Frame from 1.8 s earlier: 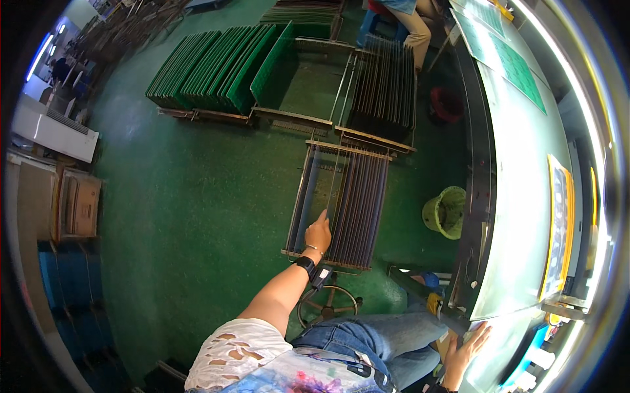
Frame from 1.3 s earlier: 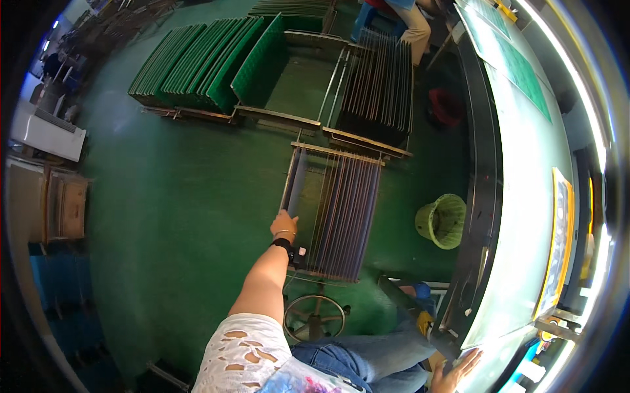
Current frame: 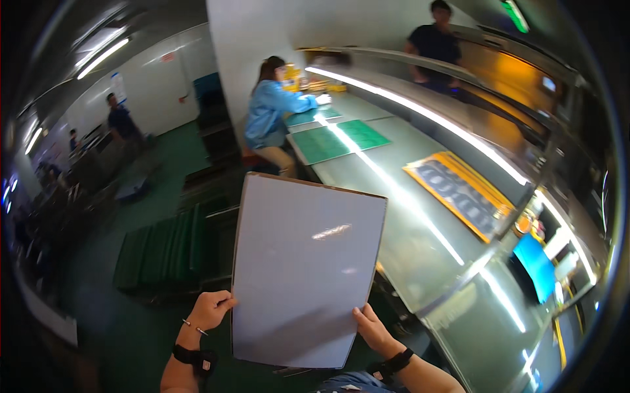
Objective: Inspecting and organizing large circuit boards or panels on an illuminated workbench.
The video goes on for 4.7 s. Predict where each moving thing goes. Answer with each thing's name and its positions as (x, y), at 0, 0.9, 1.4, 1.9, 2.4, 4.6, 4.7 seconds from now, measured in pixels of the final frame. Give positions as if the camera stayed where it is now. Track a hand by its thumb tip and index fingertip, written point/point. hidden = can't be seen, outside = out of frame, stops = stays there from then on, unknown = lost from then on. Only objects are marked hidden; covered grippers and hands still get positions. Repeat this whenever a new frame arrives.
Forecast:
copper-edged lavender panel: (305, 270) (508, 305) (463, 348) stops
copper-edged lavender panel: hidden hidden (502, 138) (500, 132) (421, 192) (434, 258) (434, 258)
transparent film with sparse circuit markings: hidden hidden hidden hidden (423, 192) (460, 347) (458, 347)
left hand: (237, 303)/(231, 305) (481, 366)/(482, 366) (442, 348)/(444, 353) (420, 283)/(411, 271) (365, 220)/(399, 217) (414, 273)/(413, 278) (418, 277)/(415, 281)
right hand: (356, 309)/(351, 303) (558, 282)/(559, 276) (546, 277)/(546, 265) (486, 149)/(487, 134) (437, 254)/(419, 236) outside outside

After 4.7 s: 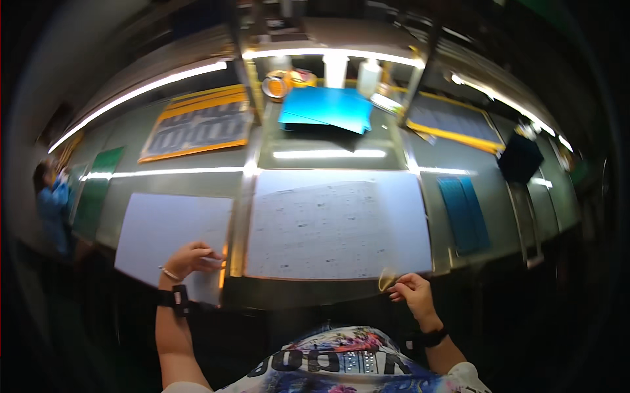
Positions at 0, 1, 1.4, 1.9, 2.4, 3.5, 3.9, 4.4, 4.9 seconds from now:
copper-edged lavender panel: (175, 243) (175, 243) (175, 243) (175, 243) (175, 243) (175, 243) (175, 243) (175, 243) (158, 258)
transparent film with sparse circuit markings: (317, 244) (345, 229) (335, 228) (336, 227) (339, 231) (339, 231) (339, 231) hidden hidden
left hand: (204, 244)/(211, 246) (241, 182)/(246, 186) (256, 186)/(248, 182) (254, 190)/(259, 173) (260, 187)/(257, 174) (250, 297)/(236, 284) (221, 280)/(223, 266) (134, 286)/(134, 297) (160, 283)/(164, 279)
right hand: (397, 284)/(396, 280) (428, 272)/(433, 274) (432, 276)/(438, 277) (432, 276)/(438, 277) (413, 210)/(417, 188) (426, 284)/(419, 269) (428, 267)/(419, 260) (438, 176)/(432, 175) (385, 193)/(379, 193)

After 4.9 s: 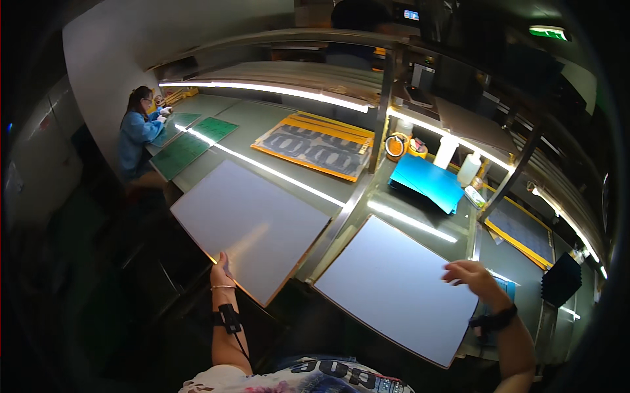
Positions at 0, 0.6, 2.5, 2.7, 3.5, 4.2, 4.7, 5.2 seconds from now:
copper-edged lavender panel: (251, 228) (219, 205) (188, 331) (194, 331) hidden hidden hidden hidden
transparent film with dense dot pattern: hidden (251, 198) hidden hidden hidden (384, 314) (404, 300) (404, 298)
left hand: (224, 249)/(228, 248) (200, 238)/(231, 217) (218, 351)/(213, 348) (224, 350)/(219, 347) (227, 318)/(223, 322) (284, 295)/(288, 290) (312, 277)/(312, 274) (312, 282)/(313, 275)
right hand: (454, 267)/(448, 267) (266, 264)/(257, 239) unknown

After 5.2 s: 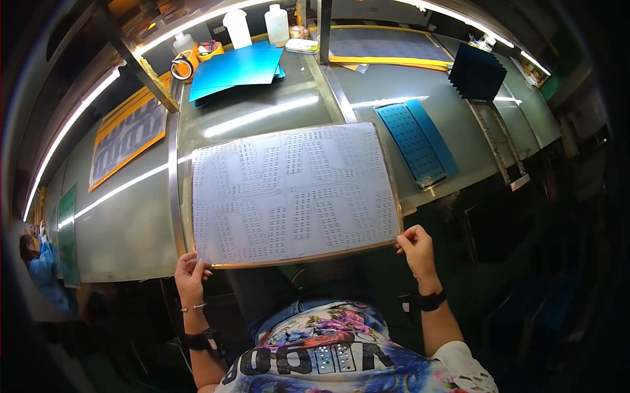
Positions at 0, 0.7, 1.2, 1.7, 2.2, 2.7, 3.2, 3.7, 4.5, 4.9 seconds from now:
copper-edged lavender panel: (293, 196) (293, 196) (293, 196) (293, 196) (293, 196) (293, 196) (276, 193) (128, 100) hidden hidden
transparent film with dense dot pattern: (293, 197) (279, 194) (277, 188) (285, 195) (285, 195) (285, 195) (276, 193) (131, 98) hidden hidden
left hand: (200, 261)/(196, 253) (208, 262)/(201, 266) (208, 260)/(192, 246) (213, 270)/(211, 252) (213, 180)/(198, 166) (207, 176)/(188, 163) (253, 282)/(270, 282) (87, 256)/(88, 232) (300, 361)/(304, 360) (246, 350)/(252, 351)
right hand: (399, 236)/(403, 237) (407, 221)/(411, 223) (407, 220)/(409, 210) (369, 133)/(365, 118) (368, 134)/(363, 119) (398, 211)/(392, 189) (398, 209)/(385, 211) (288, 184)/(275, 164) (73, 127)/(77, 129) (176, 255)/(162, 244)

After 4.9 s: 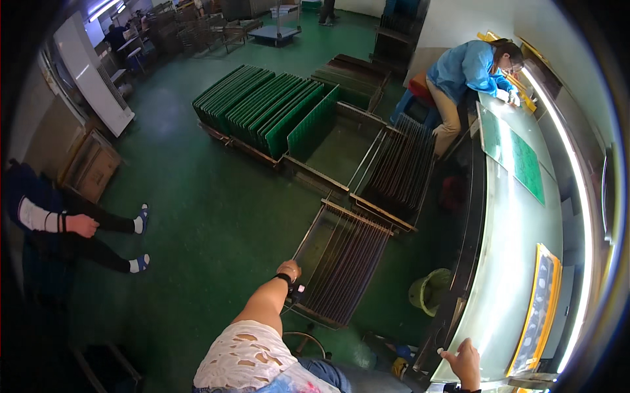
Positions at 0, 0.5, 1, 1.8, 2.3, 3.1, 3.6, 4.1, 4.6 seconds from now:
copper-edged lavender panel: (301, 251) (307, 246) (308, 243) (388, 260) (439, 272) outside outside outside outside
left hand: (303, 269)/(297, 269) (303, 259)/(296, 260) (300, 259)/(298, 259) (335, 272)/(309, 270) (363, 234)/(352, 238) outside outside (419, 374)/(409, 372) (426, 378)/(422, 373)
right hand: (444, 357)/(461, 352) (448, 363)/(458, 355) (446, 370)/(457, 361) (408, 306)/(403, 299) (438, 350)/(439, 337) outside outside outside outside

